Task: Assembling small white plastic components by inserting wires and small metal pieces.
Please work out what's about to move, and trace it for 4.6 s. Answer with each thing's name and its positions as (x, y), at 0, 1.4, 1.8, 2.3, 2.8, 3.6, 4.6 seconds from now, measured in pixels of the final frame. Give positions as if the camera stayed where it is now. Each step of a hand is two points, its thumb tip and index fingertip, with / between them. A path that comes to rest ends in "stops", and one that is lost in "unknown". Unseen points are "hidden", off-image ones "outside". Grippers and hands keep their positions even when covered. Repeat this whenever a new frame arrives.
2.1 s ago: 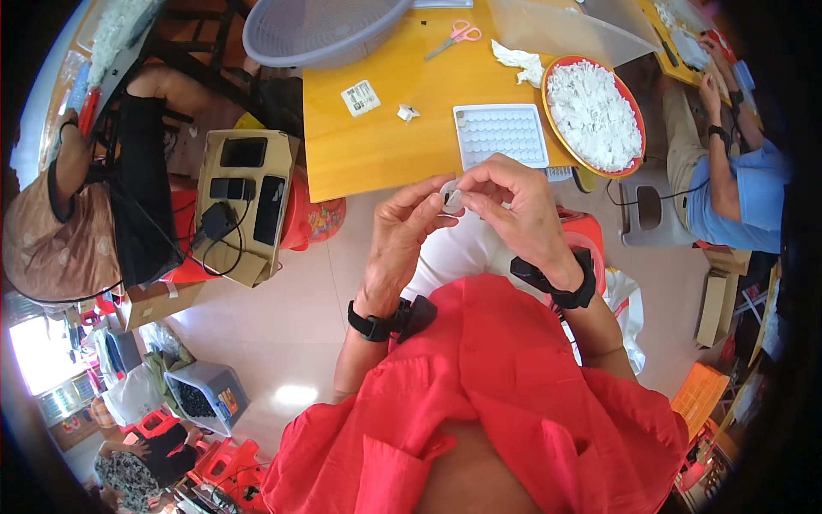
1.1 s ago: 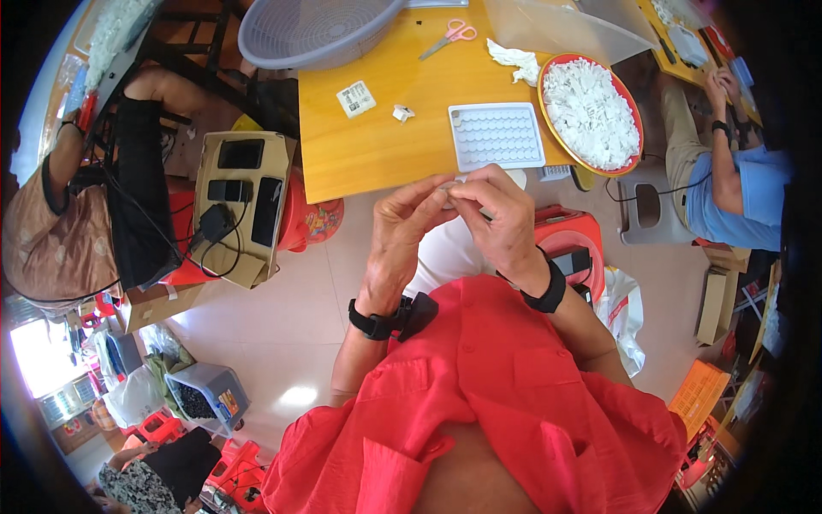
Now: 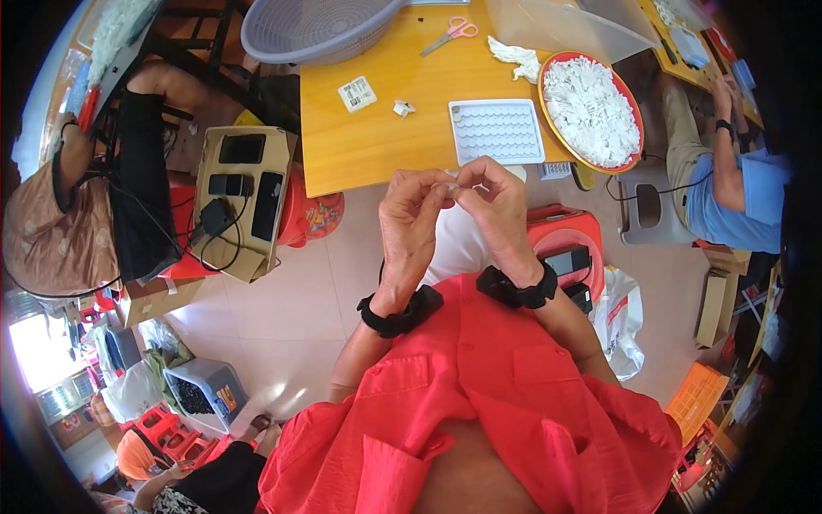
round white plastic LED housing: (451, 188) (452, 187) (452, 193) (454, 194) (449, 184) (445, 172) hidden
left hand: (443, 188)/(447, 178) (446, 196)/(447, 174) (441, 200)/(450, 176) (441, 200)/(437, 192) (437, 194)/(441, 175) (432, 187)/(427, 164) (382, 194)/(385, 181)
right hand: (450, 190)/(457, 187) (462, 183)/(465, 179) (462, 188)/(459, 181) (463, 191)/(457, 182) (462, 185)/(461, 178) (457, 168)/(458, 163) (396, 119)/(401, 115)

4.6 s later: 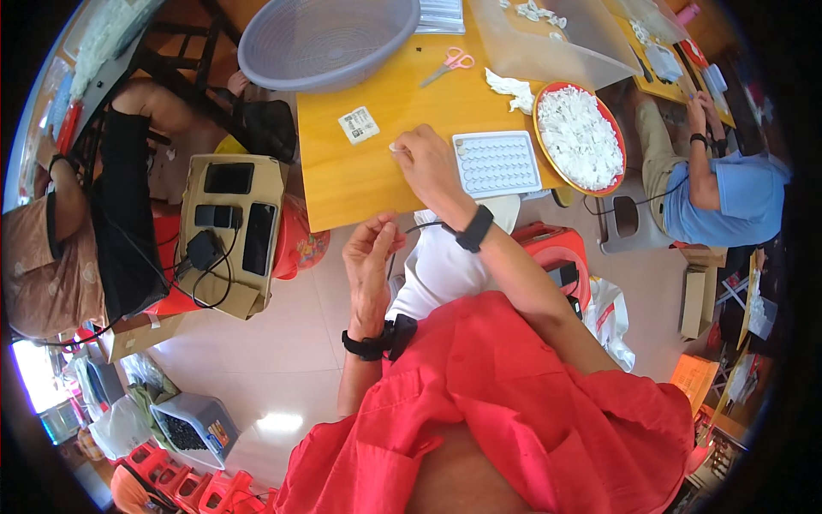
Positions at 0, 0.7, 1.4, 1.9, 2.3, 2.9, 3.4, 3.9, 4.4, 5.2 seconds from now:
round white plastic LED housing: (394, 149) (437, 208) (439, 225) (435, 218) (437, 215) (438, 219) (445, 221) (441, 216) (444, 217) (447, 220)
left hand: (390, 227)/(391, 215) (416, 212)/(427, 195) (422, 222)/(433, 209) (417, 219)/(428, 207) (415, 217)/(428, 206) (425, 221)/(430, 208) (434, 224)/(438, 209) (424, 216)/(434, 204) (423, 215)/(435, 202) (431, 219)/(440, 207)
right hand: (399, 152)/(404, 148) (450, 227)/(456, 191) (463, 218)/(460, 187) (470, 151)/(471, 150) (468, 150)/(469, 150) (456, 219)/(456, 210) (459, 222)/(460, 213) (462, 236)/(452, 214) (467, 230)/(451, 212) (459, 222)/(464, 217)

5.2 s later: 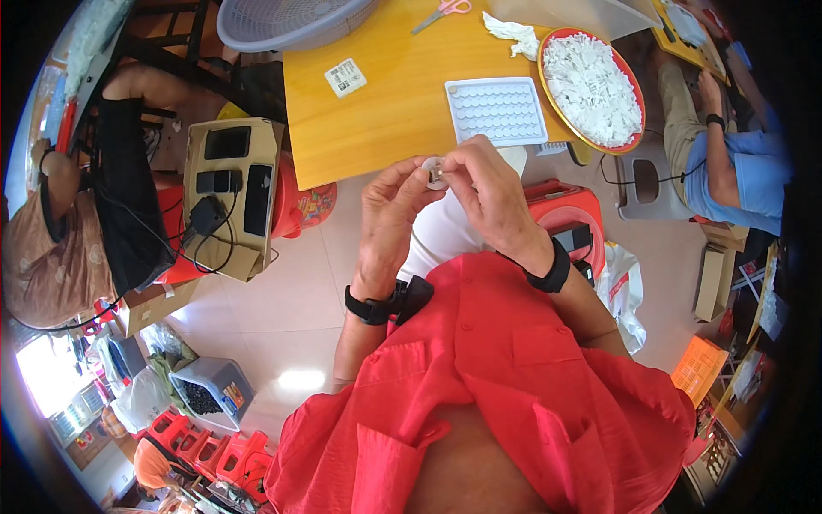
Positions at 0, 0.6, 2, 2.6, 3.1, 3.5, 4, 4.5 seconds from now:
round white plastic LED housing: (435, 172) (440, 172) (420, 173) (409, 168) (401, 166) (400, 168) (407, 167) (432, 170)
left hand: (419, 172)/(430, 158) (426, 176)/(432, 162) (401, 171)/(413, 160) (389, 169)/(402, 156) (386, 164)/(397, 152) (388, 164)/(398, 153) (394, 164)/(403, 153) (426, 168)/(433, 158)
right hand: (449, 175)/(454, 169) (451, 180)/(451, 170) (475, 119)/(472, 105) (461, 85)/(458, 86) (417, 159)/(413, 153) (416, 167)/(399, 158) (419, 163)/(414, 156) (434, 170)/(442, 160)

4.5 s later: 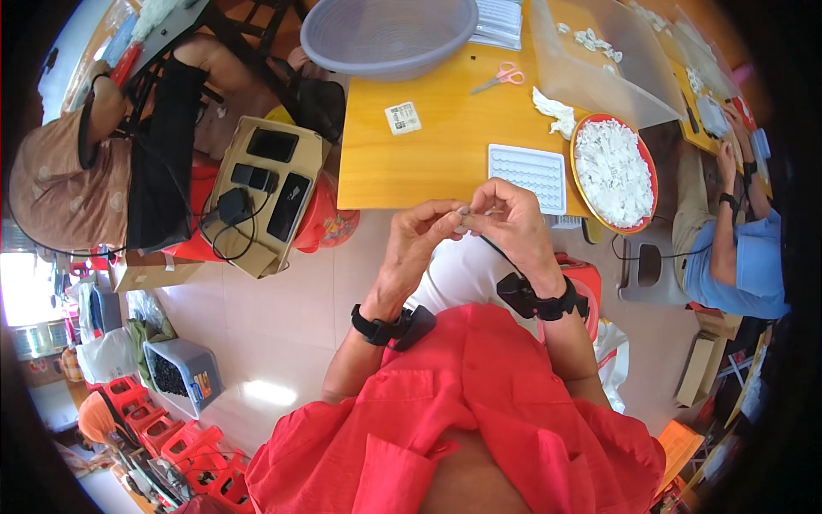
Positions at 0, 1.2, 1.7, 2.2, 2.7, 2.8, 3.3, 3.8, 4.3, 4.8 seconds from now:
round white plastic LED housing: (462, 218) (448, 227) (437, 230) (440, 231) (440, 230) (445, 229) (449, 229) (479, 229) (490, 235) (490, 237)
empty white battery tray: (528, 177) (522, 164) (491, 100) (469, 92) stops
small white plastic cover piece: hidden hidden hidden hidden hidden hidden (604, 195) (569, 202) (495, 235) (494, 236)
left hand: (458, 215)/(465, 208) (433, 218)/(448, 214) (419, 222)/(434, 220) (423, 222)/(436, 221) (423, 221)/(438, 216) (428, 219)/(442, 214) (434, 220)/(447, 214) (460, 218)/(474, 214) (474, 229)/(488, 219) (480, 229)/(490, 219)
right hand: (464, 219)/(473, 212) (528, 201)/(524, 143) (501, 137)/(501, 80) (622, 175)/(624, 162) (610, 195)/(611, 186) (603, 202)/(605, 188) (604, 200)/(607, 189) (578, 207)/(573, 200) (506, 239)/(507, 231) (503, 239)/(505, 232)

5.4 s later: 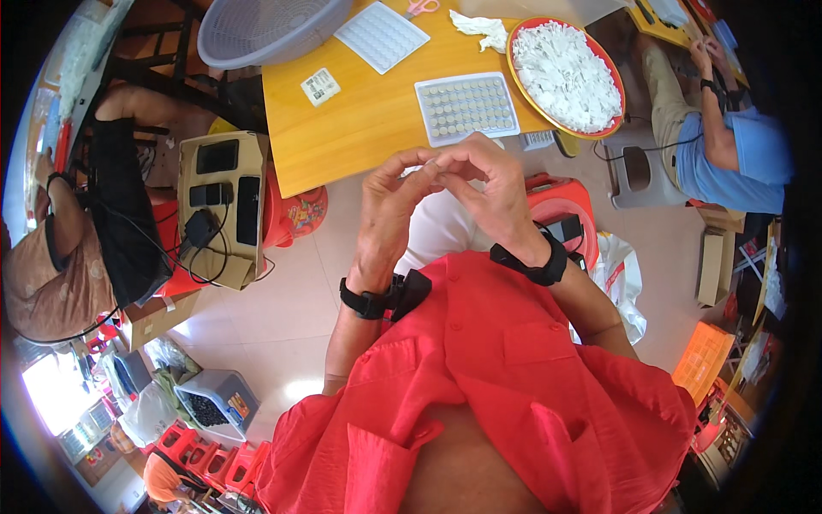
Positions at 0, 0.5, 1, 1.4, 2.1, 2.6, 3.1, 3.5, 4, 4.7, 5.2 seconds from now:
round white plastic LED housing: (434, 172) (438, 168) (438, 168) (439, 168) (432, 166) (433, 161) (430, 165) (431, 166) (424, 166) (424, 165) outside
left hand: (429, 165)/(436, 155) (434, 169)/(436, 158) (435, 171)/(437, 162) (427, 168)/(429, 158) (428, 170)/(423, 160) (429, 177)/(423, 152) (427, 180)/(423, 153) (425, 177)/(424, 154) (417, 176)/(417, 156) (419, 177)/(418, 152) (338, 137)/(330, 128)
right hand: (442, 175)/(443, 166) (444, 169)/(446, 161) (442, 173)/(444, 168) (446, 163)/(443, 157) (437, 166)/(436, 160) (441, 163)/(440, 152) (442, 168)/(439, 157) (440, 168)/(438, 158) (433, 170)/(435, 160) (439, 174)/(444, 158) outside

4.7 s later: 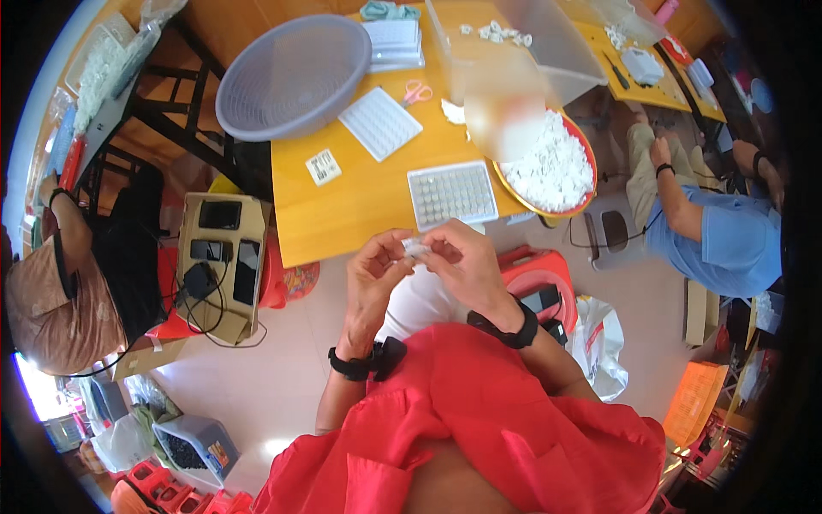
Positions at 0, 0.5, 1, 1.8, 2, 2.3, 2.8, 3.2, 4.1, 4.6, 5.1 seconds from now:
round white plastic LED housing: (415, 248) (539, 81) hidden hidden hidden hidden hidden hidden hidden hidden hidden
empty white battery tray: (380, 123) (380, 123) (380, 123) (380, 123) (380, 123) (380, 123) (380, 123) (380, 123) (370, 155) outside outside
lavender plastic colander basket: (293, 77) (293, 77) (293, 77) (293, 77) (293, 77) (293, 77) (293, 77) (293, 77) (293, 77) (295, 70) (275, 114)
round white plastic component: hidden hidden hidden (306, 158) (307, 162) (313, 184) (382, 164) hidden hidden hidden hidden
left hand: (410, 259)/(410, 237) (339, 214)/(332, 205) (341, 214)/(335, 206) (316, 165)/(295, 142) (316, 163)/(302, 151) (318, 181)/(314, 174) (335, 209)/(331, 192) (330, 212)/(321, 203) (324, 200)/(320, 197) (259, 117)/(246, 127) (235, 176)/(227, 172)
right hand: (427, 256)/(433, 243) (543, 90)/(543, 84) (452, 63)/(447, 54) (419, 148)/(418, 117) (408, 161)/(405, 127) (383, 164)/(380, 139) (388, 159)/(388, 147) (489, 69)/(486, 59) (397, 144)/(402, 141) outside outside

